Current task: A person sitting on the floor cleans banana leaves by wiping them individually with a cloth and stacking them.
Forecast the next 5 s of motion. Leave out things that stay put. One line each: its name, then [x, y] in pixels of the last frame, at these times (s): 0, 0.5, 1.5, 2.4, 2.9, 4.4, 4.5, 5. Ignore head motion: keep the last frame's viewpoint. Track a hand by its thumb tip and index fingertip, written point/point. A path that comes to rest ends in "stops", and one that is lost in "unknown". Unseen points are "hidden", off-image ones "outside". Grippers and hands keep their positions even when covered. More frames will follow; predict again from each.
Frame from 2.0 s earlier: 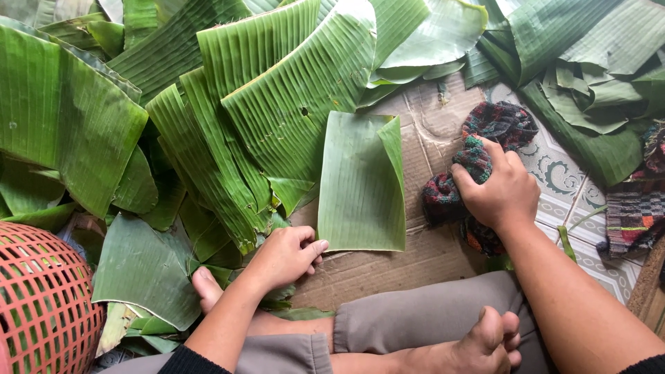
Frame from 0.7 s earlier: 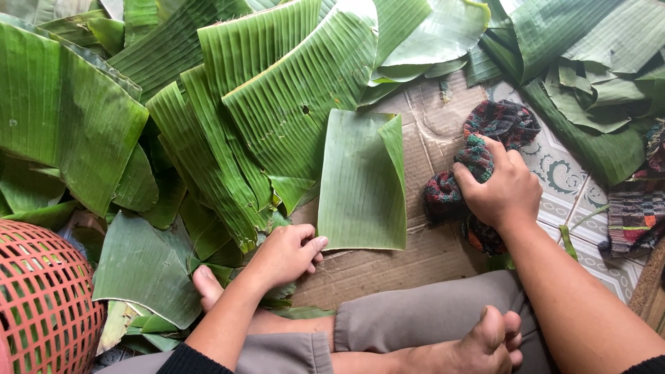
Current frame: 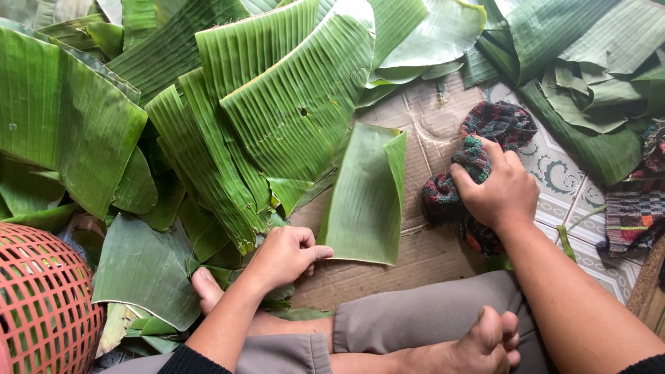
left hand: [328, 256]/[315, 265] [324, 237]/[321, 262] [321, 246]/[315, 264] stops

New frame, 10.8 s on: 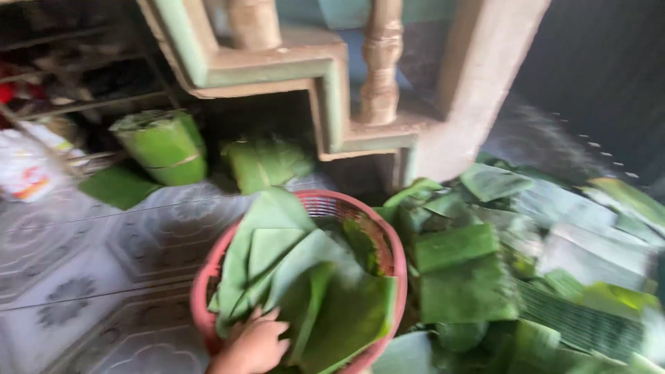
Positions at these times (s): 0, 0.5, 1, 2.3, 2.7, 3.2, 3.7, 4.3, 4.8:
large rectangular ribbed banana leaf: [419, 259] [419, 259] [388, 271] [429, 354] [429, 354] [429, 354] [425, 345] [448, 335] [448, 329]
large torn banana leaf with a hole: [418, 297] [418, 297] [453, 287] [393, 302] stops
narrow folded banana leaf strip: [333, 293] [333, 293] [333, 293] [318, 318] [299, 291] [241, 269] [312, 263] stops
left hand: [284, 346]/[280, 336] [331, 297]/[327, 281] [411, 292]/[407, 288] [322, 326]/[287, 302] [299, 298]/[295, 308] [251, 268]/[226, 236] outside outside outside

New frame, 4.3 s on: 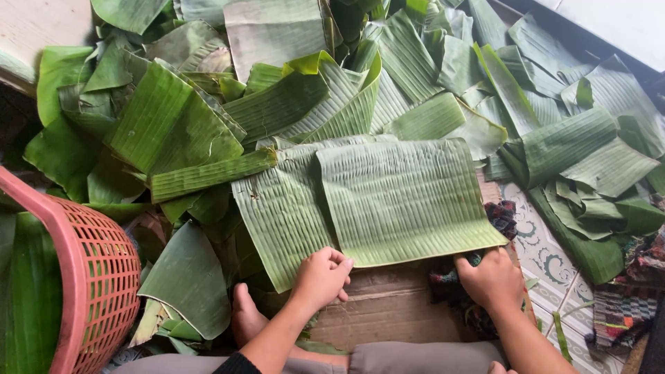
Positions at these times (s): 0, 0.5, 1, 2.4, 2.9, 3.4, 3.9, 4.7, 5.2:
large rectangular ribbed banana leaf: [405, 203] [406, 196] [379, 210] [400, 226] [369, 194] [375, 208] [381, 205] [359, 178] [370, 197]
left hand: [348, 263]/[346, 268] [350, 260]/[356, 267] [313, 224]/[317, 207] [335, 228]/[327, 209] [309, 223]/[312, 244] [316, 229]/[308, 254] [317, 222]/[323, 253] [292, 212]/[303, 232] [333, 252]/[333, 276]
right hand: [461, 257]/[487, 256] [462, 263]/[489, 256] [462, 259]/[484, 232] stops

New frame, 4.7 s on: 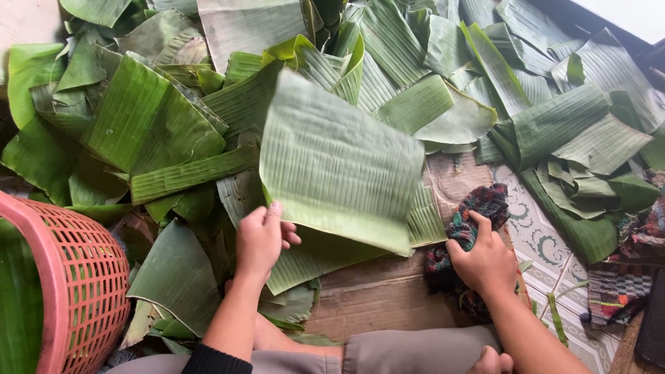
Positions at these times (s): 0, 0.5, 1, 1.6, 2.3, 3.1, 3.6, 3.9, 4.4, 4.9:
large rectangular ribbed banana leaf: [341, 166] [355, 184] [368, 187] [375, 186] [380, 179] [393, 169] [398, 160] [398, 158] [401, 154] [403, 149]
left hand: [274, 205]/[286, 225] [319, 244]/[320, 268] [339, 252]/[332, 272] [333, 258]/[332, 274] [338, 251]/[340, 263] [323, 223]/[353, 233] [343, 220]/[355, 226] [328, 217]/[359, 224] [334, 208]/[358, 217] [327, 202]/[353, 211]

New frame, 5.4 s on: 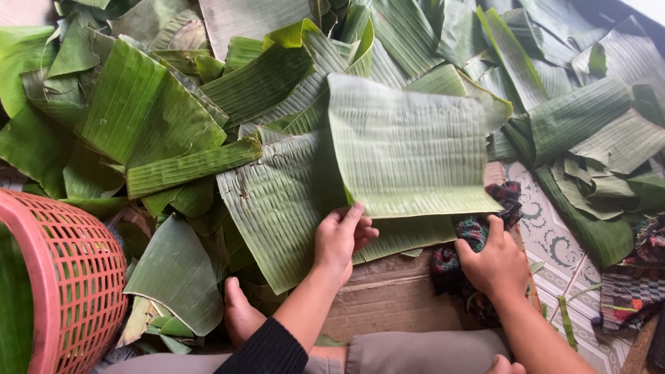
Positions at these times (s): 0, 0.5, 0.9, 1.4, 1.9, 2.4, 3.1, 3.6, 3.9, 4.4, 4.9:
dark multicolored knitted cloth: [474, 232] [479, 227] [478, 229] [481, 227] [481, 225] [481, 224] [494, 219] [397, 166] [414, 220] [483, 235] [497, 231]
large rectangular ribbed banana leaf: [409, 149] [378, 199] [392, 195] [395, 191] [383, 192] [390, 197] [374, 192] [376, 229] [379, 229] [392, 219] [416, 273]
left hand: [358, 203]/[358, 212] [312, 265]/[316, 276] [336, 256]/[327, 272] [337, 254]/[335, 268] [336, 251]/[333, 268] [355, 260]/[340, 284] [318, 246]/[320, 268] [333, 268]/[331, 290] [326, 271]/[325, 293] [311, 250]/[316, 231] [351, 304]/[371, 289]
right hand: [458, 243]/[488, 224] [462, 243]/[487, 214] [458, 242]/[486, 216] [461, 241]/[486, 214] [463, 241]/[486, 213] [466, 241]/[487, 212] [485, 229]/[501, 201] [385, 173]/[405, 150] [410, 241]/[415, 218] [464, 250]/[487, 218] [466, 244]/[488, 221]

